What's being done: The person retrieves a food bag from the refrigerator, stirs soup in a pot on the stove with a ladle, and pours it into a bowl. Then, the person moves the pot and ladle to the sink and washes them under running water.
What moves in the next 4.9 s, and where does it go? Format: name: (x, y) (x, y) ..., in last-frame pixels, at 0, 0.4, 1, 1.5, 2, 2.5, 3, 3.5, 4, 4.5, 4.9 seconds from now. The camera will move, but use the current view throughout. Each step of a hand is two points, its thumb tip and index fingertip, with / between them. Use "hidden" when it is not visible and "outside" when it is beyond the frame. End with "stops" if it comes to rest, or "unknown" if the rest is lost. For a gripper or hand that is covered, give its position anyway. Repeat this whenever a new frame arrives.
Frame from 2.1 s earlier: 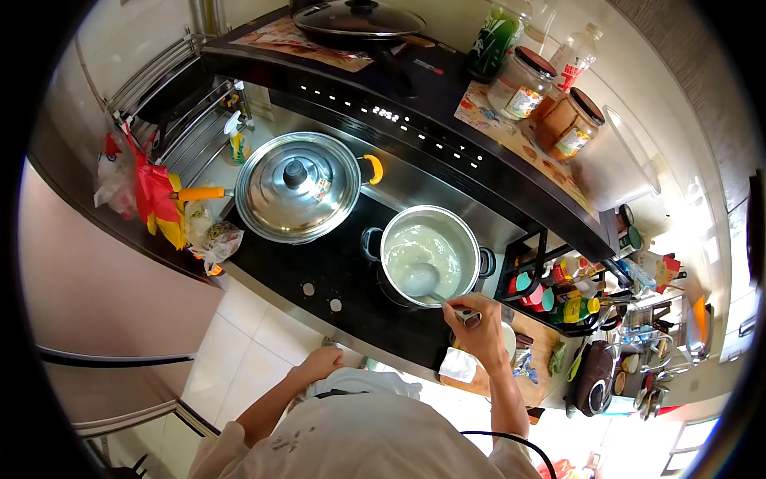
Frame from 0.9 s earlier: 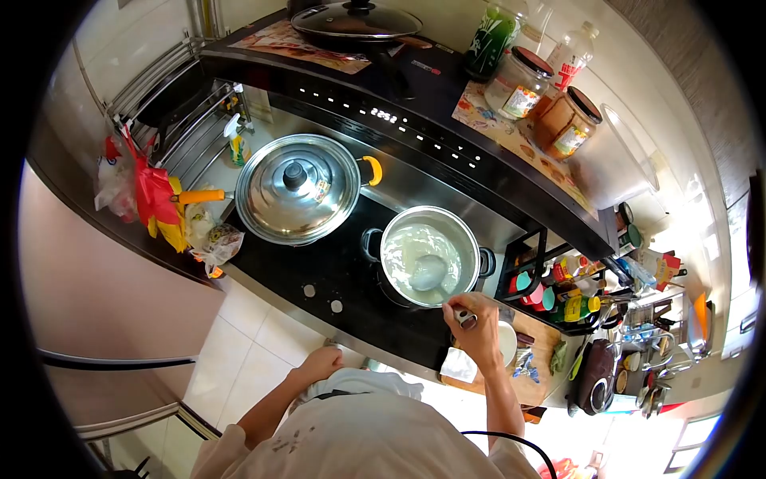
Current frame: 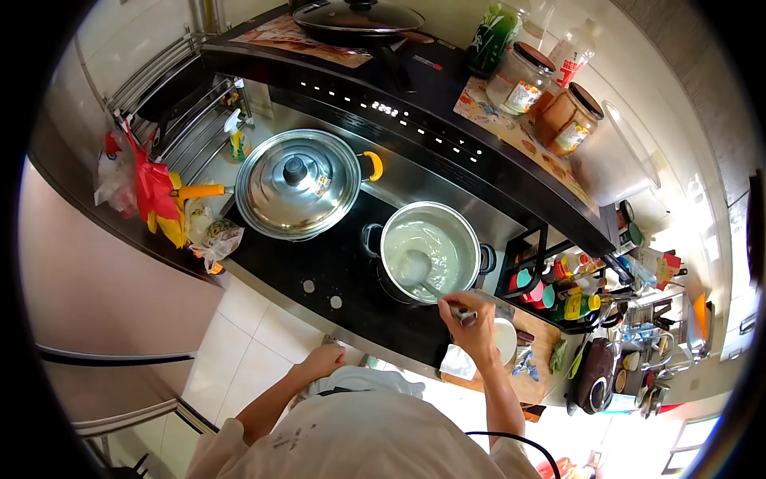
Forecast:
metal ladle: (432, 290) (434, 292) (449, 279) (447, 294) (461, 285) (470, 290) (468, 293) (457, 297) (459, 297) (472, 290) (469, 297)
right hand: (445, 302)/(449, 301) (446, 305)/(450, 303) (444, 293)/(450, 292) (442, 301)/(449, 299) (459, 317)/(464, 306) (473, 343)/(470, 330) (474, 341)/(466, 325) (468, 341)/(459, 326) (467, 341)/(460, 326) (472, 338)/(472, 323) (468, 339)/(471, 330)

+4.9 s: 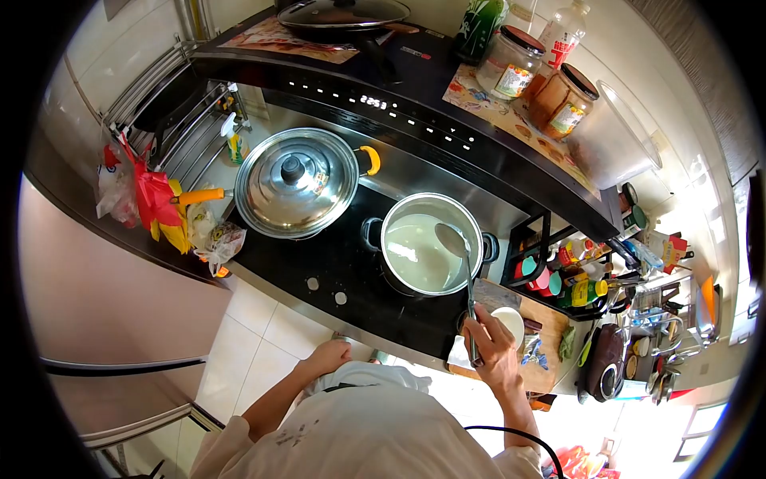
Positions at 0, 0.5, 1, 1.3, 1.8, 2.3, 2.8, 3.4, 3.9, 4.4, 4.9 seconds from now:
steel pot with two black handles: (432, 243) (432, 243) (432, 243) (432, 243) (432, 243) (433, 244) (431, 244) (448, 252) (430, 250) (428, 249) (454, 254)
metal ladle: (469, 287) (471, 292) (472, 287) (467, 283) (454, 280) (443, 295) (460, 306) (505, 318) (510, 295) (491, 286) (503, 292)
left hand: (350, 358)/(344, 355) (345, 309)/(338, 313) (351, 298)/(331, 300) (349, 300)/(333, 298) (357, 225)/(363, 228) (376, 212)/(372, 220) (374, 211)/(369, 222) (381, 220)/(378, 234) (364, 225)/(362, 240) (364, 225)/(366, 235) (392, 222)/(396, 229)
right hand: (471, 330)/(473, 321) (473, 325)/(484, 317) (471, 326)/(481, 316) (465, 321)/(475, 310) (445, 321)/(459, 312) (430, 330)/(442, 323) (443, 342)/(455, 336) (498, 350)/(508, 343) (515, 323)/(522, 314) (495, 314)/(503, 304) (504, 321)/(513, 312)

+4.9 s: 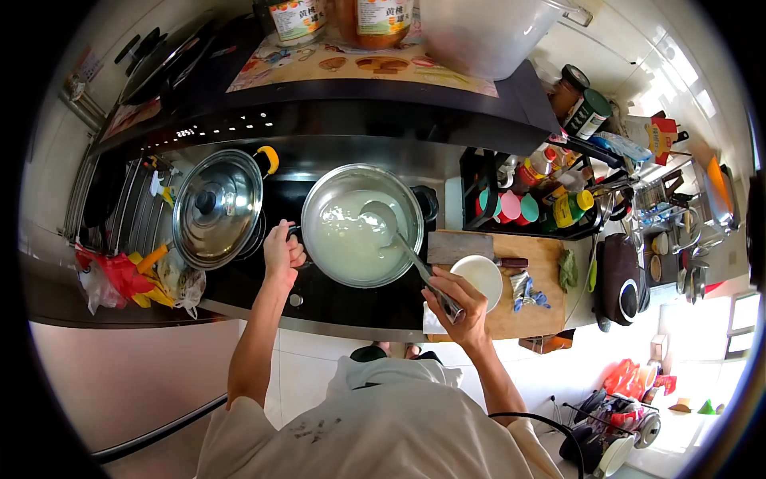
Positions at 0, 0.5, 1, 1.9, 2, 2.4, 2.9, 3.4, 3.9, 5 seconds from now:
steel pot with two black handles: (361, 226) (378, 236) (392, 255) (518, 296) (524, 301) (537, 312) (540, 321) (552, 318) (555, 315) (595, 327)
metal ladle: (414, 259) (412, 258) (429, 295) (499, 320) (502, 323) (507, 331) (506, 334) (512, 331) (506, 327) (513, 329)
left hand: (283, 219)/(293, 223) (293, 226)/(302, 225) (303, 257)/(312, 257) (401, 318)/(405, 316) (408, 323)/(411, 322) (430, 332)/(430, 330) (446, 333)/(442, 330) (459, 332)/(453, 329) (467, 330)/(461, 325) (510, 343)/(511, 345)
right hand: (429, 293)/(435, 280) (431, 321)/(423, 302) (450, 353)/(441, 340) (513, 369)/(511, 361) (516, 372)/(514, 362) (519, 377)/(519, 368) (518, 379)/(517, 372) (521, 379)/(520, 372) (518, 378)/(516, 371) (524, 378)/(526, 372)

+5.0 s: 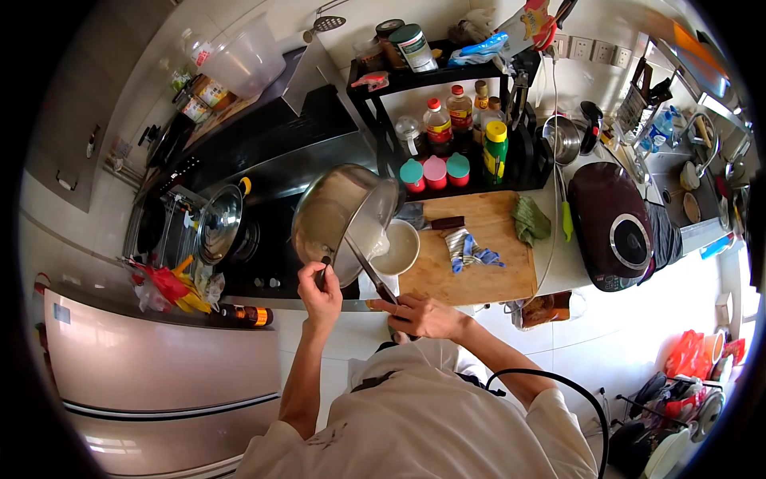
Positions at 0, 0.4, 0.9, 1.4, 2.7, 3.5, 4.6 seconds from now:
steel pot with two black handles: (346, 224) (358, 227) (357, 221) (353, 223) (320, 222) (290, 227) (655, 336)
metal ladle: (366, 266) (375, 268) (392, 277) (376, 274) (411, 286) (408, 288) (650, 375)
left hand: (330, 268)/(321, 265) (338, 269)/(329, 267) (335, 258)/(325, 256) (328, 260)/(319, 258) (281, 248)/(277, 249) (265, 249)/(264, 250) (615, 308)/(617, 308)
right hand: (411, 330)/(399, 319) (421, 334)/(417, 326) (444, 348)/(441, 344) (423, 337)/(419, 329) (443, 355)/(434, 346) (446, 324)/(448, 317) (669, 403)/(666, 397)

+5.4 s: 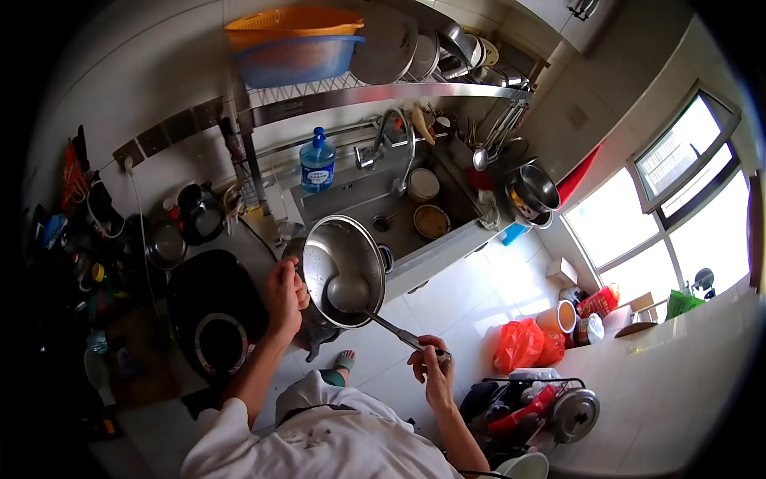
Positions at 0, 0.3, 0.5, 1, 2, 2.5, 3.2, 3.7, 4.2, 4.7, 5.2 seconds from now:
steel pot with two black handles: (342, 272) (376, 218) (383, 210) (385, 220) stops
metal ladle: (385, 323) (411, 251) (419, 229) (427, 219) (407, 241) (414, 231) (415, 212) (425, 207) (421, 217) (417, 213) (400, 229)
left hand: (288, 261)/(296, 262) (337, 208)/(342, 211) (354, 199)/(358, 202) (351, 228)/(353, 230) (366, 202)/(365, 189) (383, 276)/(382, 266) (400, 275)/(397, 267) (401, 273)/(397, 266) (406, 271)/(401, 265) (405, 278)/(400, 272) (403, 291)/(397, 285)
right hand: (430, 344)/(419, 341) (443, 257)/(434, 260) (441, 229)/(434, 233) (447, 214)/(441, 217) (419, 245)/(417, 251) (433, 239)/(430, 244) (440, 224)/(432, 212) (451, 218)/(448, 217) (440, 223)/(440, 226) (434, 220)/(431, 217) (417, 228)/(412, 232)

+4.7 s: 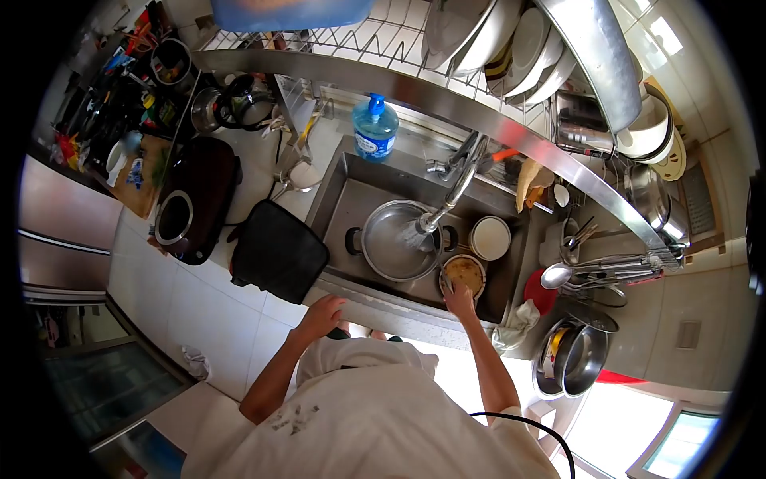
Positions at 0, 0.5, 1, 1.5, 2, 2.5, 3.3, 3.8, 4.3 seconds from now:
metal ladle: (439, 263) (400, 263) (417, 283) (409, 262) (439, 244) (402, 263) (413, 263) (423, 272) (440, 248)
left hand: (340, 311)/(344, 301) (327, 319)/(330, 309) (329, 315)/(331, 305) (321, 322)/(322, 312) (328, 319)/(331, 308) (324, 323)/(325, 312) (320, 320)/(321, 309) (328, 321)/(330, 310) (322, 328)/(323, 317)
right hand: (446, 286)/(448, 280) (415, 280)/(410, 277) (428, 295)/(420, 296) (412, 282)/(410, 272) (451, 271)/(449, 264) (418, 282)/(414, 278) (411, 280)/(411, 276) (451, 291)/(440, 274) (454, 269)/(449, 258)

